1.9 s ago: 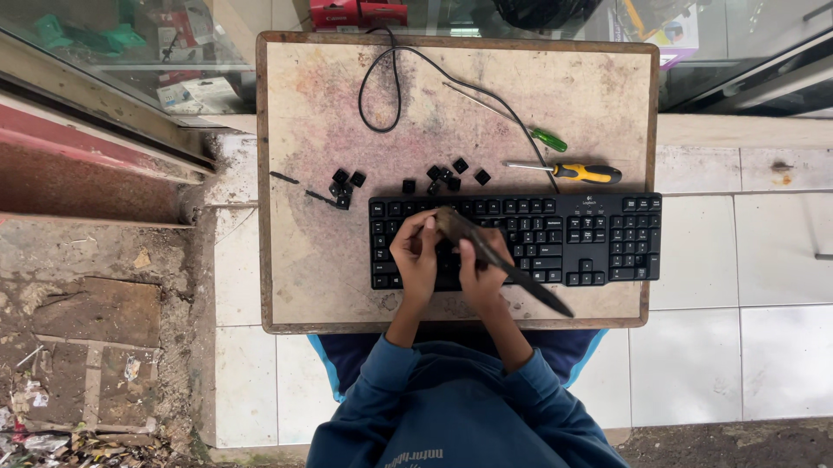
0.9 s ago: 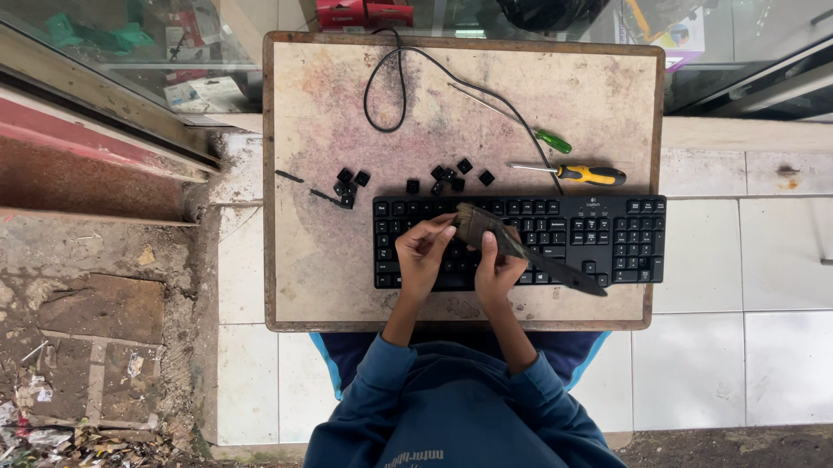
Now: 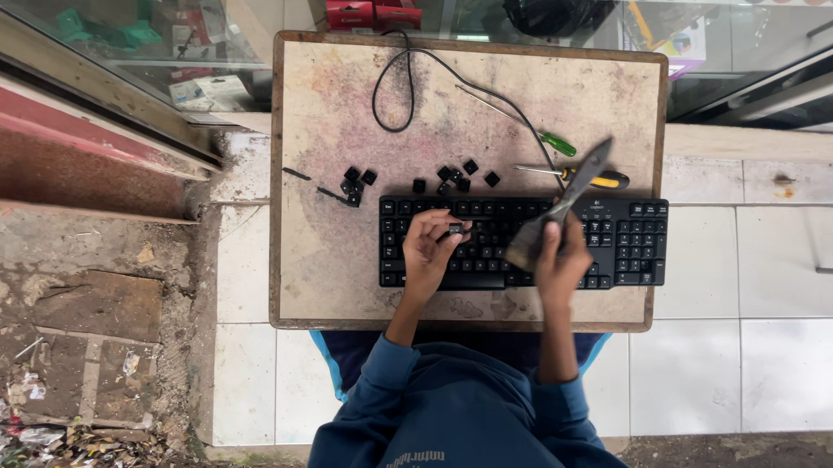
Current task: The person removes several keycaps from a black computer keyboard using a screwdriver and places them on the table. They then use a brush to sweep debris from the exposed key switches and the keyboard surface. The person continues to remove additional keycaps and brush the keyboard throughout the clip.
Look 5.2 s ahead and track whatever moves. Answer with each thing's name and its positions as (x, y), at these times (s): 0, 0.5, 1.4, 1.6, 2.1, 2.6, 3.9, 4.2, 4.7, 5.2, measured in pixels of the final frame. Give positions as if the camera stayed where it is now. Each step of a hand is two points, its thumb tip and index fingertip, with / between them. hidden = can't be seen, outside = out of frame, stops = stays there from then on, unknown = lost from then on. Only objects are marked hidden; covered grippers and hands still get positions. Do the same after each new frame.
paintbrush with dark handle: (558, 211) (579, 212) (579, 212) (579, 212) (579, 212) (579, 212) (579, 212) (579, 212) (579, 212) (581, 224)
black keycap: (457, 229) (472, 234) (482, 226) (482, 226) (483, 229) (486, 230) (494, 228) (495, 232) hidden hidden
black keycap: (456, 174) (456, 174) (456, 174) (456, 174) (456, 174) (456, 174) (456, 174) (456, 174) (456, 174) (453, 195)
left hand: (459, 235)/(450, 211) (473, 242)/(473, 221) (472, 237)/(475, 216) (472, 237)/(475, 218) (475, 237)/(484, 223) (477, 238)/(483, 223) (486, 241)/(491, 227) (485, 241)/(491, 230) (459, 192)/(468, 185) (460, 178)/(462, 166)
right hand: (553, 220)/(559, 203) (534, 234)/(542, 215) (510, 232)/(514, 223) (507, 227)/(511, 219) (507, 230)/(509, 221) (509, 225)/(511, 224) (506, 231)/(512, 193) (508, 228)/(513, 192) (511, 227)/(517, 200) (562, 257)/(597, 233)

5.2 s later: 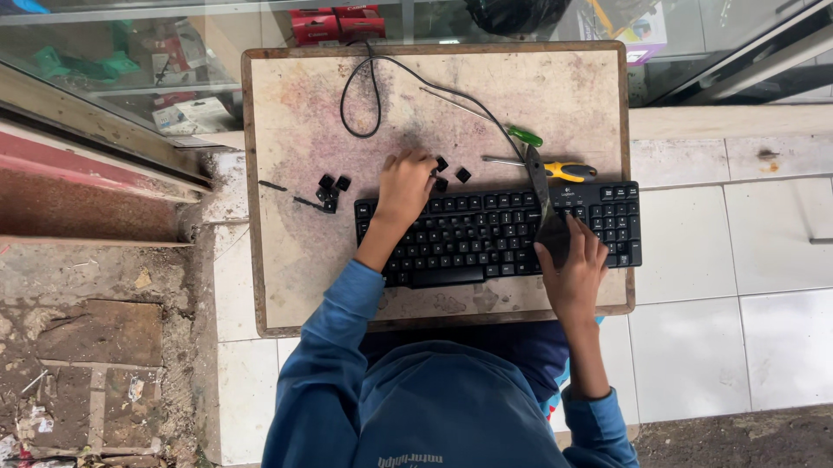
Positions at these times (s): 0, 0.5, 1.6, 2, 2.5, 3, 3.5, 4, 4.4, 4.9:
paintbrush with dark handle: (547, 212) (560, 214) (489, 262) (489, 264) (488, 261) (532, 210) stops
black keycap: (425, 194) (422, 217) (436, 235) (439, 240) (435, 237) (384, 229) (394, 233) (401, 224) stops
left hand: (434, 178)/(434, 167) (419, 222)/(425, 204) (434, 240)/(435, 225) (438, 244)/(439, 231) (434, 242)/(436, 229) (387, 237)/(376, 214) (391, 238)/(391, 221) (370, 238)/(371, 221) (370, 236)/(373, 223) (402, 235)/(400, 231)
right hand: (537, 247)/(569, 220) (540, 224)/(550, 214) (466, 248)/(465, 250) (463, 247)/(462, 252) (462, 246)/(469, 242) (537, 219)/(544, 209) (398, 238)/(393, 233) (406, 229)/(400, 211) (404, 227)/(396, 219) (410, 231)/(407, 221)

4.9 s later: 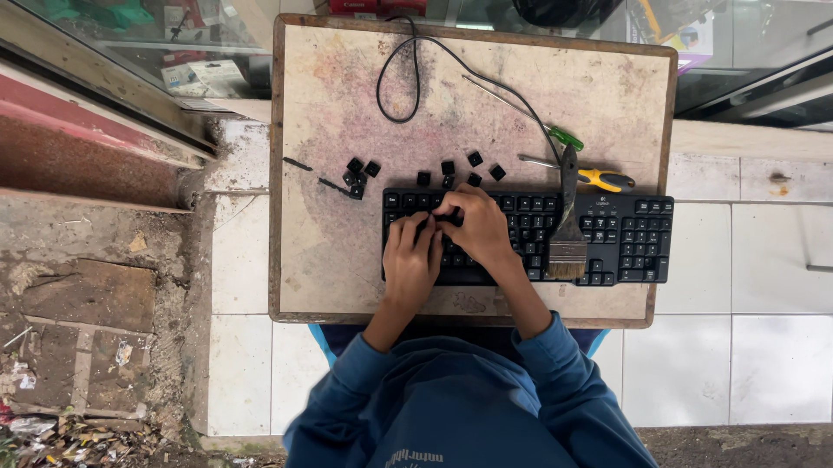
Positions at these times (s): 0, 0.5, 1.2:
right hand: (441, 225)/(441, 215) (443, 226)/(436, 217) (449, 179)/(467, 167)

